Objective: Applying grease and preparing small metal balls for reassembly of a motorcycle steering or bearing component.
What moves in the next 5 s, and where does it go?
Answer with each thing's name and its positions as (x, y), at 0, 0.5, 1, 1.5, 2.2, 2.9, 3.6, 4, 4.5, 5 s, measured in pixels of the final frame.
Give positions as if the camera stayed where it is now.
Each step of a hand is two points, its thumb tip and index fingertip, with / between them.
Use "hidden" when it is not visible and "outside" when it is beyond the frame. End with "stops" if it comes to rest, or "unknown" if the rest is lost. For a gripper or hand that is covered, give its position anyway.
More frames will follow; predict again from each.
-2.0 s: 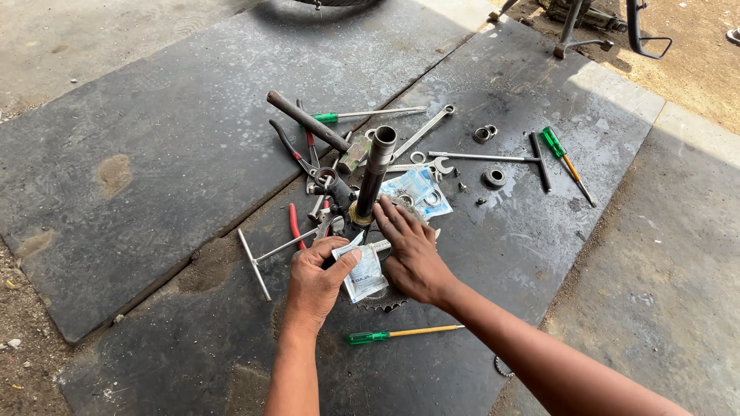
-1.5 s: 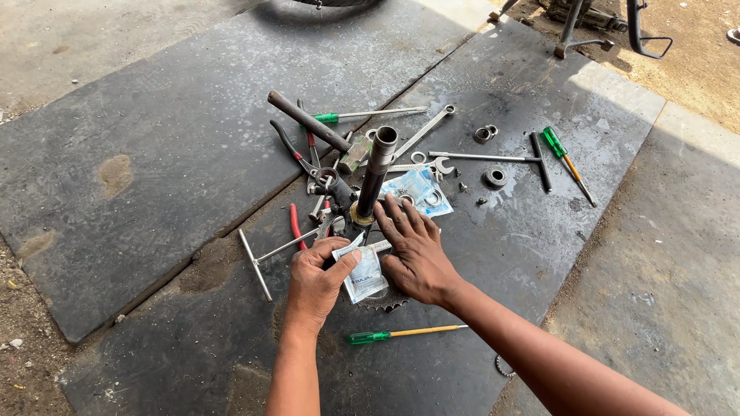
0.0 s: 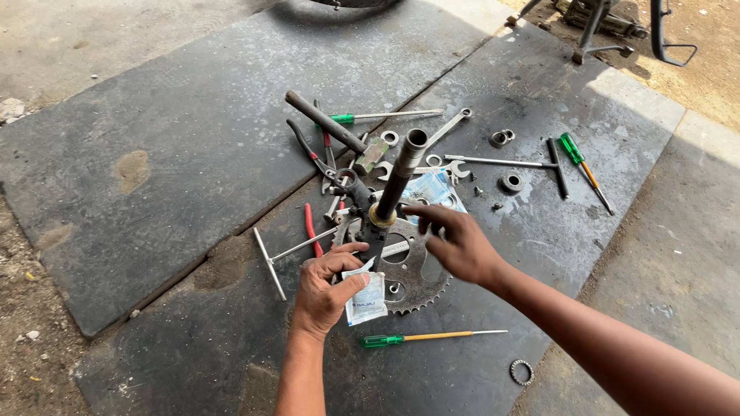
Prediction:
steering stem with fork clamp: (387, 202) (387, 202) (387, 202) (387, 202) (387, 222) (384, 231) stops
white grease sachet: (364, 296) (364, 295) (365, 293) (362, 293) (359, 289) (352, 286) (470, 296) (476, 218) (467, 222) (467, 222)
clear packet of steel balls: (435, 186) (435, 186) (435, 186) (435, 186) (435, 186) (435, 186) (435, 186) (435, 186) (433, 175) (451, 159)
left hand: (363, 279)/(364, 280) (361, 277)/(364, 279) (359, 277)/(363, 277) (357, 277)/(362, 277) (350, 272)/(356, 269) (334, 269)/(336, 259) (463, 294)/(454, 276) (457, 293)/(446, 289) (479, 263)/(474, 269) (467, 194)/(465, 197)
right hand: (436, 242)/(401, 206) (416, 228)/(386, 200) (411, 236)/(391, 197) (409, 253)/(391, 202) (377, 223)/(405, 147) (391, 243)/(406, 164) (478, 304)/(488, 256) (481, 223)/(492, 193) (435, 186)/(449, 159) (460, 164)/(474, 133)

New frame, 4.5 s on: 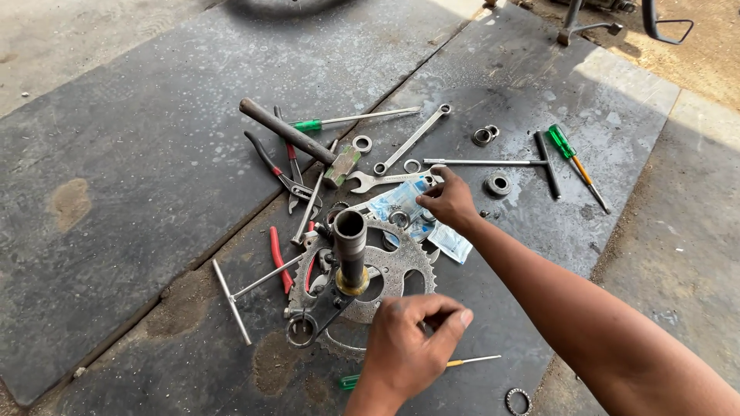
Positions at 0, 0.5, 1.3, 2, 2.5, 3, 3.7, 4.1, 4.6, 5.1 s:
clear packet of steel balls: (414, 192) (432, 181) (461, 303) (430, 320) (436, 327) (441, 326) (428, 310) (432, 325) (450, 352) (453, 328)
left hand: (467, 312)/(461, 315) (450, 220)/(449, 222) (429, 263)/(434, 262) (414, 304)/(415, 277) (420, 312)/(424, 273) (422, 306)/(403, 288) (418, 295)/(419, 292) (424, 302)/(426, 301) (429, 279)/(434, 293) (437, 275)/(446, 281)
right hand: (418, 201)/(432, 170) (442, 181)/(456, 144) (456, 275)/(450, 219) (434, 300)/(449, 244) (442, 303)/(436, 244) (448, 297)/(447, 246) (442, 302)/(457, 250) (435, 305)/(442, 244) (442, 321)/(440, 250) (447, 284)/(458, 263)

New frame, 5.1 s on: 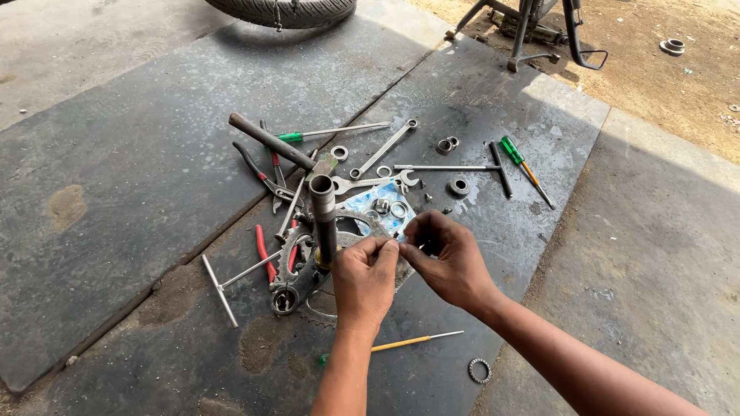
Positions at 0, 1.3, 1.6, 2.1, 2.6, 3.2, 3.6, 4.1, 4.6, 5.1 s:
clear packet of steel balls: (400, 266) (412, 253) (412, 254) (407, 263) (408, 270) (342, 290) (236, 289) (262, 268) (255, 222) (238, 230)
shiny steel cap nut: (380, 206) (380, 206) (380, 206) (380, 206) (380, 206) (391, 220) (397, 227) (363, 292) (360, 285) (359, 282)
left hand: (394, 242)/(402, 248) (407, 223)/(417, 231) (401, 225)/(415, 234) (395, 236)/(405, 242) (396, 248)/(405, 251) (330, 266)/(340, 267) (213, 271)/(222, 270) (239, 252)/(245, 252) (232, 209)/(237, 214) (222, 211)/(222, 215)
right hand: (402, 249)/(411, 231) (416, 243)/(422, 237) (418, 251)/(418, 243) (422, 269)/(412, 256) (423, 210)/(418, 193) (385, 212)/(372, 204) (401, 239)/(399, 230) (369, 317)/(371, 304) (362, 298)/(367, 280) (359, 308)/(351, 271)

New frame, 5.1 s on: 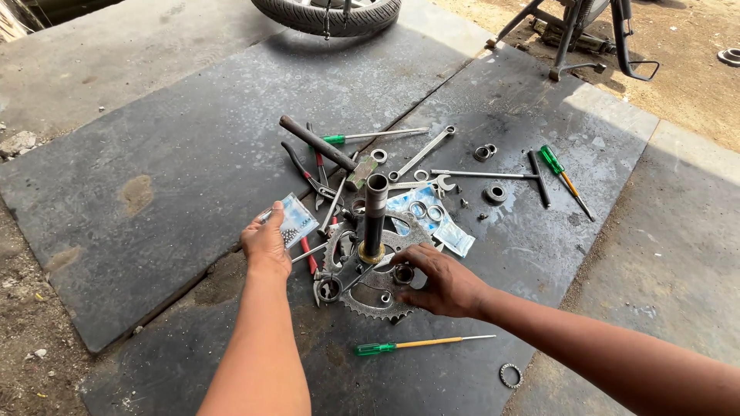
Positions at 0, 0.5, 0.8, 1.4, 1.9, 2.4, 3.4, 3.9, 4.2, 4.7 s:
clear packet of steel balls: (290, 221) (290, 227) (286, 231) (294, 233) (320, 258) (425, 250) (431, 288) (426, 280) (421, 269) (426, 272)
shiny steel cap nut: (402, 274) (405, 277) (405, 273) (406, 264) (407, 257) stops
left hand: (278, 203)/(277, 206) (278, 210)/(278, 213) (275, 215)/(276, 217) (280, 216)/(280, 221) (302, 237)/(309, 239) (413, 237)/(422, 243) (419, 258)/(426, 259) (408, 256)/(418, 256) (403, 255)/(417, 254) (396, 264)/(414, 244)
right hand: (401, 299)/(395, 264) (393, 298)/(394, 270) (399, 281)/(396, 261) (400, 275)/(397, 258) (412, 267)/(417, 230) (443, 250)/(443, 231) (440, 282)/(435, 269) (447, 275)/(450, 270) (431, 287)/(439, 274) (441, 265)/(439, 257)

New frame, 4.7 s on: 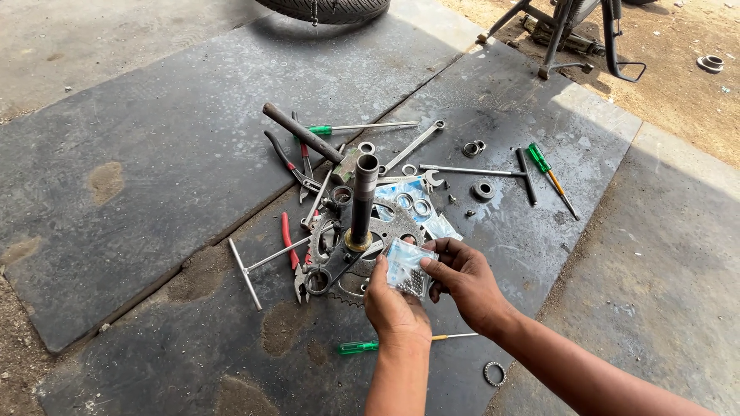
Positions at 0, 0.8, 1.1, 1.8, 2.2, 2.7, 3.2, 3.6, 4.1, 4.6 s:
clear packet of steel balls: (408, 268) (408, 284) (411, 284) (398, 282) (389, 295) (382, 291) (380, 284) (379, 282) (380, 278) (375, 275)
left hand: (377, 259)/(397, 239) (370, 267)/(401, 249) (371, 270)/(400, 256) (363, 269)/(392, 251) (354, 276)/(377, 265) (354, 278)/(371, 264) (350, 273)/(370, 260) (347, 271)/(368, 254) stops
right hand: (423, 261)/(422, 253) (406, 296)/(396, 258) (416, 298)/(404, 266) (407, 301)/(390, 259) (396, 307)/(380, 287) (395, 307)/(377, 282) (389, 305)/(372, 274) (390, 296)/(373, 272) (392, 294)/(368, 261) (400, 284)/(379, 259)

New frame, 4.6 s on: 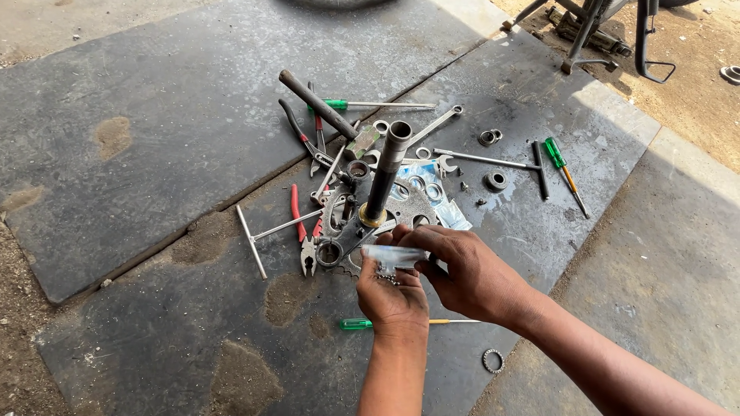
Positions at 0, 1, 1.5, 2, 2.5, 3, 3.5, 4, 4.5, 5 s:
clear packet of steel balls: (393, 257) (276, 203) (232, 176) (244, 159) (242, 175) (243, 179) (250, 171) (249, 170) (257, 178) (264, 172)
left hand: (364, 249)/(384, 234) (247, 191)/(280, 163) (232, 167)/(248, 148) (232, 173)/(248, 151) (237, 176)/(253, 155) (239, 176)/(252, 158) (234, 177)/(258, 154) (236, 181)/(255, 159) stops
right hand: (418, 267)/(399, 241) (333, 221)/(296, 192) (259, 186)/(248, 169) (266, 166)/(267, 158) (264, 171)/(276, 168) (265, 180)/(271, 173) (270, 178)/(286, 171) (268, 171)/(274, 166) (278, 179)/(284, 175) (270, 185)/(270, 185)

